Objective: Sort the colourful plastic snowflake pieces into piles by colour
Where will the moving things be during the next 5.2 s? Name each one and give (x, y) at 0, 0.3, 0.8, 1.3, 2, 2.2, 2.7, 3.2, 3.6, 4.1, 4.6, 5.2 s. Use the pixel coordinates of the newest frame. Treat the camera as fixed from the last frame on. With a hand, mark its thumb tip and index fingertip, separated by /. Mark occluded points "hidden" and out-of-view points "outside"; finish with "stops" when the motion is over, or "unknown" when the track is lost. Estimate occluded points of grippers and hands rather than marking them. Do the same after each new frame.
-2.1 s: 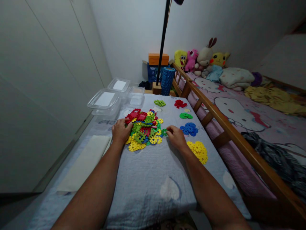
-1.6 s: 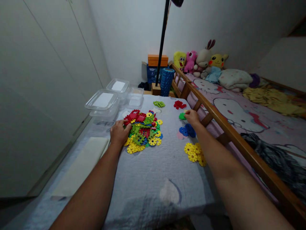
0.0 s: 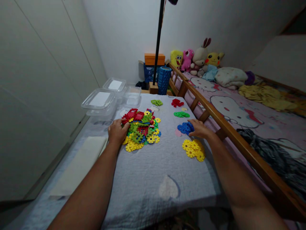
yellow snowflake piece: (158, 120) (158, 120) (158, 120) (167, 119) (203, 145) (201, 145) hidden hidden hidden hidden hidden hidden
yellow snowflake piece: (157, 139) (157, 139) (157, 139) (157, 139) (157, 139) (157, 139) (157, 139) (156, 138) (157, 140) (159, 145) (192, 145) hidden
right hand: (189, 134)/(187, 121) (187, 132)/(186, 121) (160, 120)/(158, 117) (169, 120)/(170, 120) (204, 145)/(203, 144) (204, 145)/(202, 144) (187, 138)/(184, 136) (155, 142)/(154, 137) (156, 144)/(156, 142) (162, 145)/(161, 143) (191, 145)/(190, 143) (172, 144)/(169, 143)

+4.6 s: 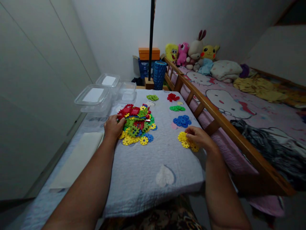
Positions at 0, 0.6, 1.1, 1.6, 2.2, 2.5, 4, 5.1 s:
blue snowflake piece: (149, 136) (149, 136) (150, 136) (151, 132) (180, 116) (181, 117) hidden hidden
blue snowflake piece: (151, 139) (151, 139) (151, 139) (151, 139) (151, 139) (151, 139) (174, 119) hidden
right hand: (186, 136)/(185, 135) (168, 136)/(165, 135) (148, 140)/(148, 136) (152, 134)/(153, 135) (182, 116)/(182, 114) (183, 117)/(183, 115) (176, 120)/(176, 118) (164, 127)/(163, 125)

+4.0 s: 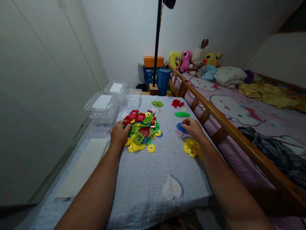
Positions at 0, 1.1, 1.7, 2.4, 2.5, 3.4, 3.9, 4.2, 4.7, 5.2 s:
yellow snowflake piece: (152, 148) (152, 148) (151, 147) (175, 131) (179, 131) (198, 145) hidden hidden hidden hidden
right hand: (181, 126)/(181, 125) (170, 134)/(168, 132) (152, 151)/(151, 147) (177, 131)/(177, 130) (181, 131)/(181, 129) (199, 145)/(199, 145) (192, 140)/(190, 139) (163, 138)/(162, 136) (159, 134)/(159, 131) (165, 133)/(163, 133)

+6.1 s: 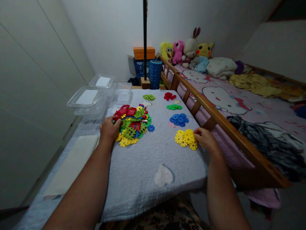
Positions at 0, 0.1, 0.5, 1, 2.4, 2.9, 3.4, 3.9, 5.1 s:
red snowflake piece: hidden hidden hidden hidden hidden (146, 114) (169, 99) (171, 98) (166, 98)
right hand: (194, 136)/(193, 135) (194, 134)/(192, 133) (162, 132)/(160, 131) (153, 129)/(151, 127) (156, 116)/(154, 116) (147, 116)/(146, 115) (169, 102)/(167, 101) (171, 101)/(170, 101) (165, 102)/(163, 100)

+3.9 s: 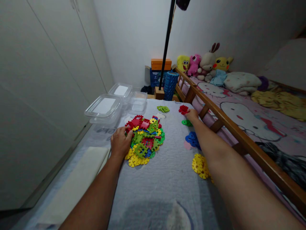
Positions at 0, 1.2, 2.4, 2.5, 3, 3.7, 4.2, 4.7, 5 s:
lime green square piece: (153, 127) (153, 127) (156, 125) (156, 125) (160, 120) (162, 111) stops
right hand: (186, 115)/(185, 115) (180, 116)/(178, 113) (160, 124)/(159, 121) (160, 124)/(160, 121) (162, 123)/(163, 122) (162, 113)/(163, 110) (163, 115)/(160, 114) stops

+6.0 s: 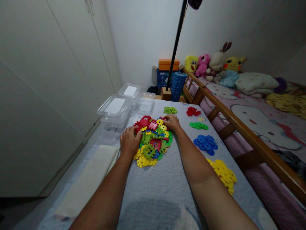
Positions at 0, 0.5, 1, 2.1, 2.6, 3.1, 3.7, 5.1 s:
red snowflake piece: (164, 119) (176, 113) (195, 113) hidden hidden hidden hidden hidden
red snowflake piece: hidden (166, 122) (166, 122) (167, 122) (191, 113) (196, 113) stops
right hand: (163, 121)/(163, 120) (174, 114)/(173, 114) (194, 116)/(194, 115) (169, 123)/(165, 123) (190, 116)/(188, 115) (198, 115)/(195, 114) (195, 116)/(193, 114) (191, 114)/(191, 112)

